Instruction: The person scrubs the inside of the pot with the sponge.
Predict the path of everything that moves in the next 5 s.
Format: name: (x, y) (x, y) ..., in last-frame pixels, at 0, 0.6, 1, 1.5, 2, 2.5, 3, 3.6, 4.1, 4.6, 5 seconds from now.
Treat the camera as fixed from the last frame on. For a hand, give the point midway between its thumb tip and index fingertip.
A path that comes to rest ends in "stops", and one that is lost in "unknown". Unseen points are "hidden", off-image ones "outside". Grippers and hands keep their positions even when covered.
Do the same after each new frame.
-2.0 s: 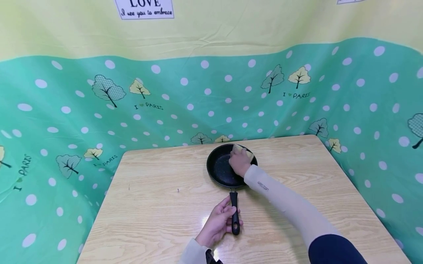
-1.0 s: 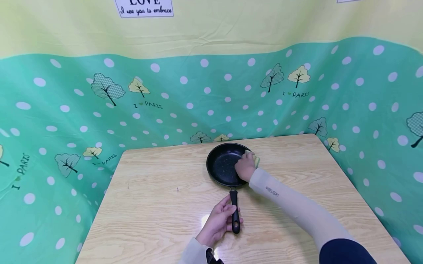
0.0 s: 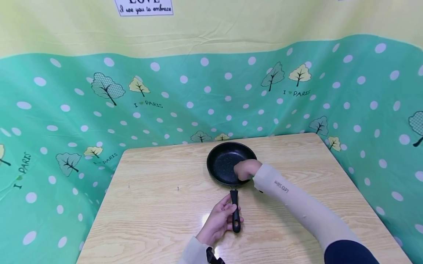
yellow-green sponge: (250, 170) (243, 179) (239, 179) (227, 177) (217, 171) (215, 160) (225, 149) (238, 149) (247, 152) (253, 156) (255, 159)
right hand: (238, 179) (232, 183) (226, 181) (214, 175) (206, 165) (208, 158) (218, 156) (230, 160) (237, 165) (241, 170) (242, 174)

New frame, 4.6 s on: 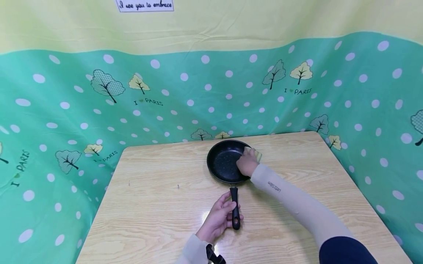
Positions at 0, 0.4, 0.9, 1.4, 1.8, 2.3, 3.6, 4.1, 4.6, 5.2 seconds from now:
yellow-green sponge: (253, 155) (255, 158) (258, 161) (249, 170) (242, 178) (238, 178) (223, 167) (220, 160) (223, 154) (235, 152)
right hand: (241, 169) (243, 172) (243, 174) (239, 177) (235, 181) (231, 180) (215, 173) (214, 165) (217, 160) (227, 158)

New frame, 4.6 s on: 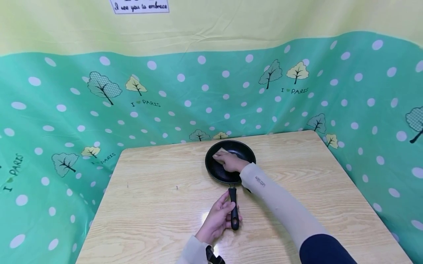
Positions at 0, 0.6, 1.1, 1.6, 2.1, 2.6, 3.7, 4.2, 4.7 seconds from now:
yellow-green sponge: (221, 155) (233, 152) (242, 155) (240, 162) (238, 169) (236, 177) (218, 165) (218, 160) (221, 155)
right hand: (216, 161) (225, 159) (232, 162) (237, 169) (236, 177) (230, 181) (213, 172) (213, 167) (216, 162)

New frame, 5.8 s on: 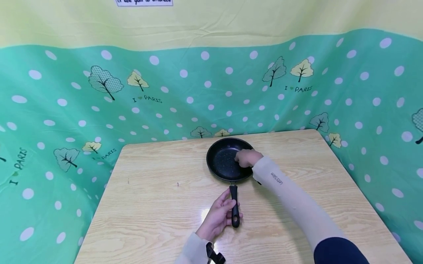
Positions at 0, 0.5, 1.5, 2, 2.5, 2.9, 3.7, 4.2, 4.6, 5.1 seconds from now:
yellow-green sponge: (243, 155) (239, 161) (230, 172) (219, 164) (221, 156) (227, 151) (237, 157) (238, 165) (236, 171) (227, 168)
right hand: (237, 162) (240, 168) (223, 179) (216, 171) (215, 162) (222, 157) (231, 163) (234, 170) (232, 175) (224, 175)

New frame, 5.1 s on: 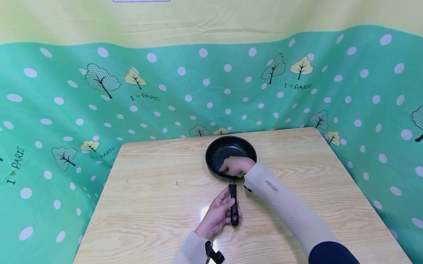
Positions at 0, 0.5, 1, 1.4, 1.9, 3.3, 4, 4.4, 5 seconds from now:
yellow-green sponge: (226, 166) (219, 159) (223, 152) (231, 152) (235, 158) (221, 165) (220, 153) (228, 149) (232, 152)
right hand: (223, 173) (217, 166) (220, 160) (227, 159) (231, 164) (218, 172) (216, 159) (224, 155) (227, 158)

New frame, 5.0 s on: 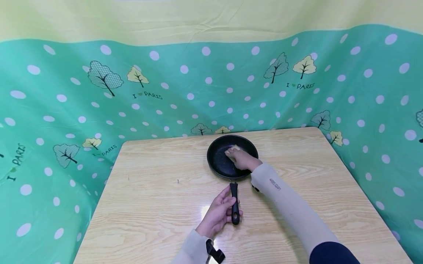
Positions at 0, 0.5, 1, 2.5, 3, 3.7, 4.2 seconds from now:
yellow-green sponge: (233, 151) (228, 158) (221, 158) (228, 147) (234, 150) (230, 157) (222, 157)
right hand: (228, 157) (224, 165) (215, 165) (222, 154) (228, 156) (223, 164) (215, 163)

